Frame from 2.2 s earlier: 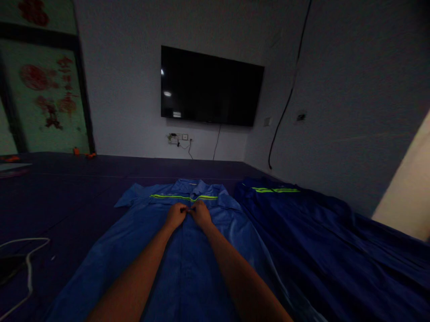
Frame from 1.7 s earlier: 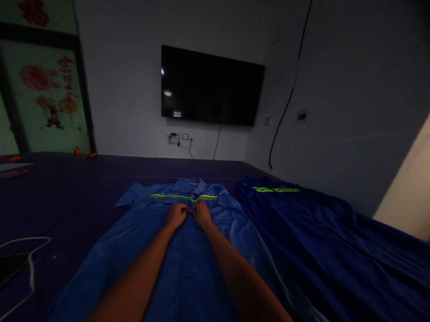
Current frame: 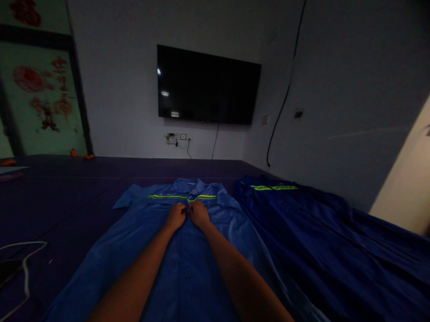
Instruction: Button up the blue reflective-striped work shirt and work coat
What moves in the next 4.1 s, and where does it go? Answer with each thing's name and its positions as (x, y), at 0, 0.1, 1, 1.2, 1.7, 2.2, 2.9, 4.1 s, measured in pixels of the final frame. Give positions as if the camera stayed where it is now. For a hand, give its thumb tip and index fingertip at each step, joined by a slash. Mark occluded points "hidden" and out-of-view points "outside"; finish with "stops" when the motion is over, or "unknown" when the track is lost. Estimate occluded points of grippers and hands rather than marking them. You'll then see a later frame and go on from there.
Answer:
left hand: (184, 211)/(189, 213) (184, 211)/(188, 213) (184, 211)/(186, 214) (185, 210)/(186, 213) (192, 211)/(182, 223) (184, 232)/(183, 234) (184, 234)/(183, 238) (190, 236)/(184, 239)
right hand: (189, 212)/(189, 208) (189, 211)/(190, 208) (189, 211)/(190, 208) (190, 211)/(190, 208) (195, 213)/(191, 201) (193, 236)/(187, 233) (187, 234)/(188, 234) (195, 231)/(186, 224)

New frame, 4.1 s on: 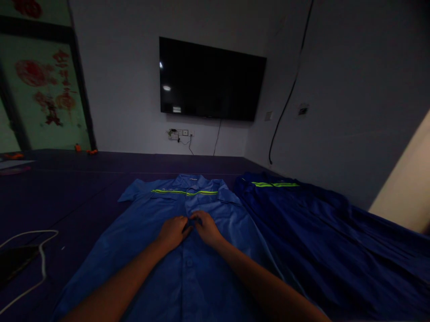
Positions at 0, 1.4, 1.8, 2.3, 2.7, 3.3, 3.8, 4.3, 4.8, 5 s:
left hand: (192, 228)/(187, 231) (190, 229)/(188, 233) (189, 228)/(188, 232) (190, 229)/(189, 233) (191, 229)/(188, 232) (188, 220)/(184, 233) (195, 259)/(182, 266) (189, 260)/(183, 271) (192, 252)/(186, 265) (190, 253)/(185, 265)
right hand: (197, 224)/(188, 218) (196, 226)/(190, 225) (195, 226)/(191, 225) (195, 225)/(194, 224) (197, 227)/(194, 225) (200, 226)/(194, 214) (198, 259)/(194, 261) (192, 268)/(193, 265) stops

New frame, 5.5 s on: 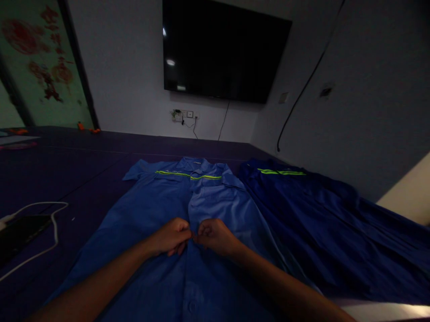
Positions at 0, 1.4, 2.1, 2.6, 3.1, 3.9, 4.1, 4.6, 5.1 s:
left hand: (192, 235)/(187, 245) (196, 244)/(187, 247) (195, 242)/(188, 245) (191, 241)/(189, 244) (205, 289)/(188, 293) (198, 314)/(181, 315) (194, 317)/(181, 321) (187, 317)/(177, 321) (188, 317)/(172, 318)
right hand: (194, 241)/(199, 242) (197, 233)/(193, 232) (201, 240)/(198, 240) (204, 245)/(202, 247) (200, 232)/(196, 223) outside/(196, 304) (196, 310)/(195, 309) (192, 321)/(195, 310) (193, 315)/(201, 313)

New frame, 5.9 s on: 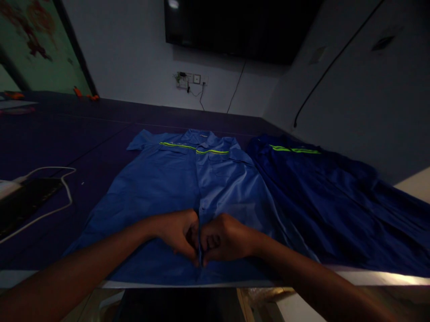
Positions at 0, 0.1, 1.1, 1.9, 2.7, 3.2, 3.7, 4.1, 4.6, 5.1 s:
light blue work shirt with reflective stripes: (194, 191) (194, 192) (194, 192) (194, 192) (198, 196) (198, 196) (198, 175) stops
left hand: (197, 269)/(195, 263) (198, 269)/(193, 261) (197, 279)/(192, 262) (203, 271)/(190, 256) (200, 193)/(197, 181) (190, 159)/(191, 159) (195, 151)/(197, 152) (202, 153)/(197, 150) (200, 154)/(203, 153) (197, 150)/(203, 146)
right hand: (203, 267)/(202, 253) (204, 267)/(199, 249) (207, 261)/(199, 262) (206, 255)/(195, 259) (212, 186)/(210, 176) (203, 158)/(204, 156) (206, 150)/(207, 153) (204, 148)/(206, 151) (205, 148)/(203, 147) (203, 148)/(201, 147)

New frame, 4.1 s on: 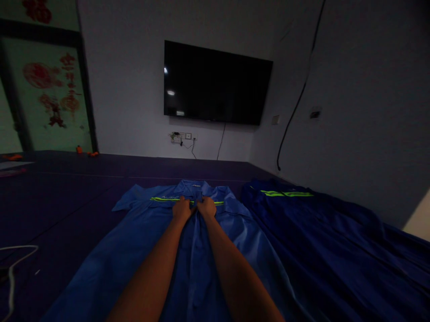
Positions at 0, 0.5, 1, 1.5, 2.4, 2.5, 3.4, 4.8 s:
left hand: (195, 207)/(190, 203) (193, 208)/(196, 205) (189, 203)/(196, 198) (187, 198)/(191, 193) (189, 198)/(191, 195) (189, 198)/(191, 196) (195, 201)/(193, 196) (191, 204)/(194, 196)

